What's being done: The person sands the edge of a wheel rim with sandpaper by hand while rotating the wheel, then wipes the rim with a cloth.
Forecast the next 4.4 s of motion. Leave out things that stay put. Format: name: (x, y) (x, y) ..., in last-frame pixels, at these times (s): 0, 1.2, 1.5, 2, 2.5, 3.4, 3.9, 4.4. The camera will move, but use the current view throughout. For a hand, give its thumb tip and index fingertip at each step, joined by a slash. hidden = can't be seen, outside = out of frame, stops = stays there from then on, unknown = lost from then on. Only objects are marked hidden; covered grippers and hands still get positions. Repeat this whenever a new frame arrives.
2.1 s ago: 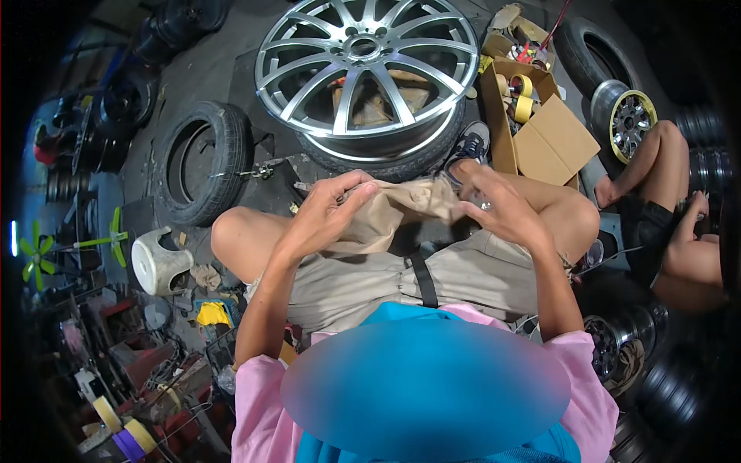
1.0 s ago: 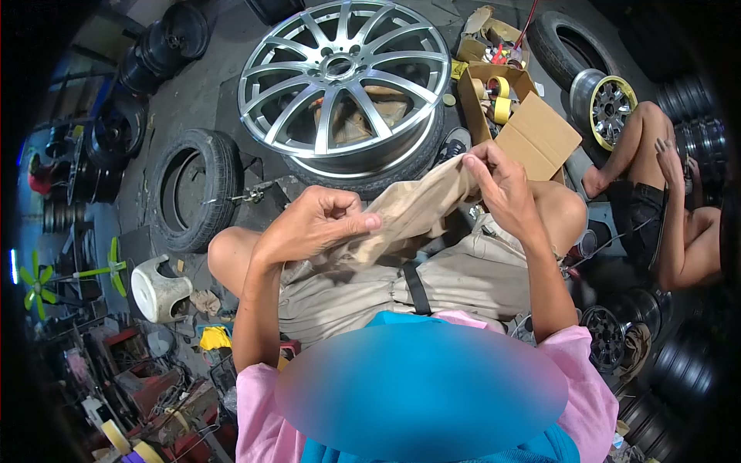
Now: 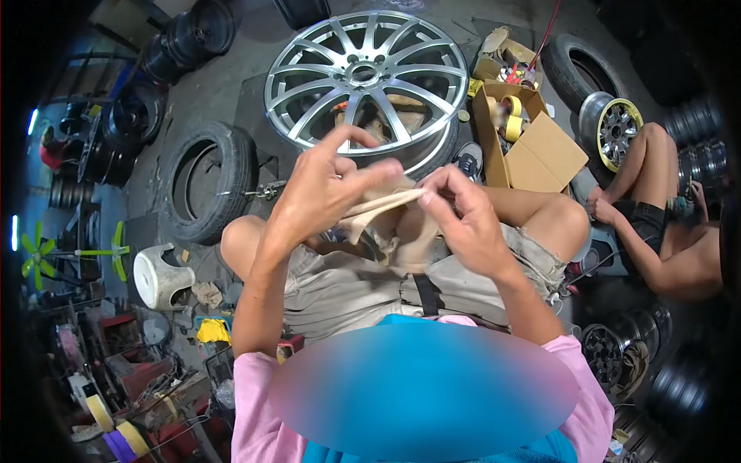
beige cloth: (396, 220) (390, 204) (358, 203) (378, 215) (380, 217) (396, 215) (397, 212) (381, 214)
green bottle with black cap: hidden (252, 296) (269, 297) (273, 264) (286, 191) (345, 196) (348, 193) (303, 187)
left hand: (390, 171)/(370, 161) (206, 277)/(207, 281) (279, 299)/(265, 301) (244, 257)/(242, 248) (293, 208)/(291, 186) (328, 213)/(324, 198) (331, 211)/(329, 189) (308, 204)/(309, 187)
right hand: (424, 194)/(424, 197) (415, 193)/(398, 183) (431, 153)/(369, 148) (382, 236)/(379, 179) (403, 217)/(384, 193) (408, 214)/(398, 192) (407, 208)/(398, 184) (398, 191)/(385, 175)

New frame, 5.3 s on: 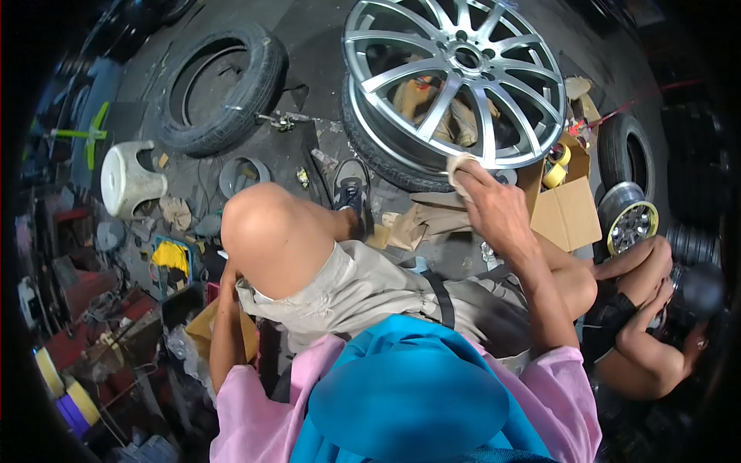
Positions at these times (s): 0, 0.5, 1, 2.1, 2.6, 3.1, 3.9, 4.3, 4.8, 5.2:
beige cloth: (431, 211) (434, 219) (433, 221) (426, 223) (425, 206) (429, 197) (391, 191) (384, 192) (424, 215) (470, 244)
green bottle with black cap: (268, 235) (246, 253) (251, 240) hidden hidden hidden hidden hidden hidden hidden
left hand: (265, 237)/(258, 228) (248, 253)/(238, 248) (254, 238)/(246, 237) (142, 142)/(166, 118) outside outside outside outside outside outside
right hand: (466, 198)/(456, 177) (483, 205)/(466, 182) (487, 210)/(466, 182) (427, 172)/(422, 159) (436, 185)/(428, 175) (456, 186)/(433, 167) (357, 104)/(351, 99) (379, 123)/(363, 109) (471, 202)/(458, 177) (505, 208)/(500, 186)

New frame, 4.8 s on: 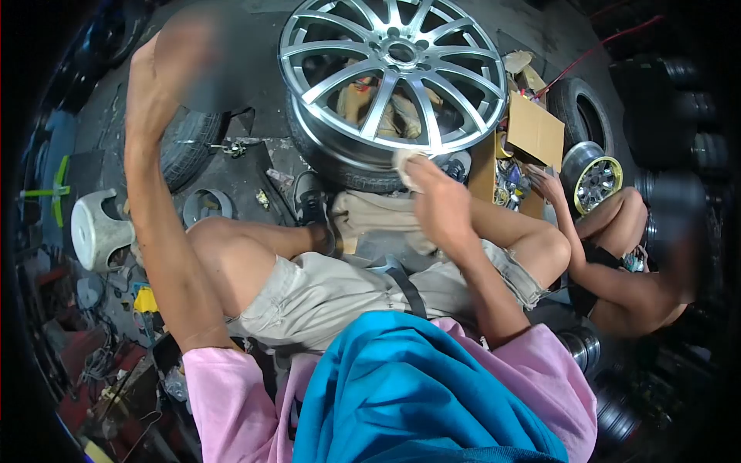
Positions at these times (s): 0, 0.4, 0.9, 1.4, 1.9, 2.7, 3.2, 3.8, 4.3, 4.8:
beige cloth: (380, 211) (431, 230) (468, 203) (440, 229) (540, 249) (455, 234) (438, 242) (442, 239) (444, 243) (437, 248)
left hand: (201, 29)/(217, 21) (273, 16)/(284, 16) (396, 196)/(385, 186) (390, 215)/(382, 203) (438, 295)/(442, 270) (423, 280)/(410, 261) (403, 290)/(391, 269) (415, 283)/(402, 263) (424, 278)/(408, 259) (421, 277)/(402, 258)
right hand: (424, 189)/(406, 168) (458, 188)/(449, 168) (516, 137)/(513, 124) (459, 181)/(460, 170) (595, 217)/(597, 185) (476, 189)/(472, 166) (438, 205)/(436, 184) (430, 213)/(429, 182) (437, 200)/(429, 182) (425, 197)/(418, 181)

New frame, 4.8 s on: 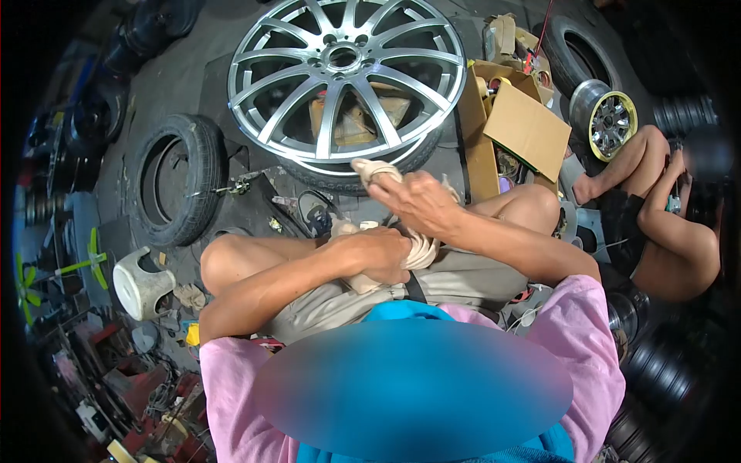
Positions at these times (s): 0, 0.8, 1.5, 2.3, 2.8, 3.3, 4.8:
beige cloth: (417, 245) (464, 172) (427, 67) (317, 154) (329, 134) (387, 208) (392, 192)
left hand: (404, 278)/(386, 262) (472, 205)/(477, 182) (382, 47)/(397, 44) (395, 194)/(407, 193) (398, 179)/(407, 177) (397, 283)/(386, 265) (397, 255)/(392, 245)
right hand: (393, 197)/(382, 184) (473, 59)/(463, 47) outside (239, 130)/(231, 134) (229, 115)/(225, 117) (311, 178)/(303, 171) (409, 192)/(402, 182)

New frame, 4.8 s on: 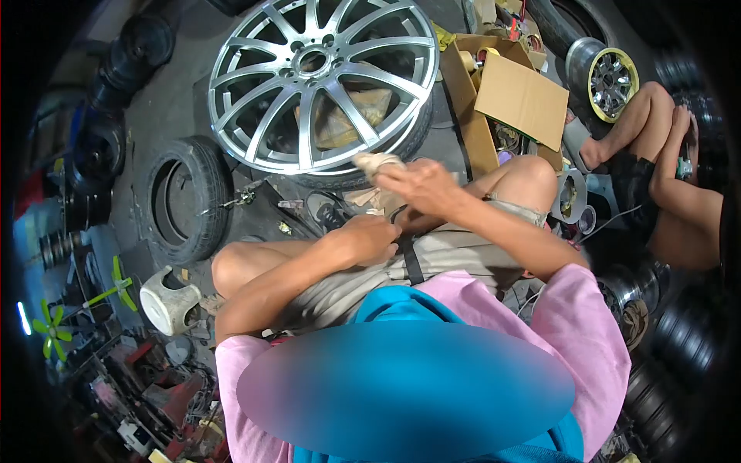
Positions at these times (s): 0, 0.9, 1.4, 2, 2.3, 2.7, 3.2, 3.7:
beige cloth: (376, 191) (373, 178) (425, 149) (433, 142) (424, 138) (434, 133) (441, 111) (447, 96)
left hand: (392, 250)/(388, 240) (388, 242)/(387, 236) (383, 233)/(386, 224) (379, 225)/(382, 214) (378, 226)/(382, 216) (377, 228)/(379, 218) (379, 230)/(380, 220) (372, 231)/(373, 219)
right hand: (394, 188)/(385, 180) (385, 191)/(373, 181) (458, 108)/(445, 98) (444, 79)/(444, 82) (446, 78)/(445, 78) (448, 72)/(447, 72) (441, 40)/(438, 41) (437, 25)/(430, 23)

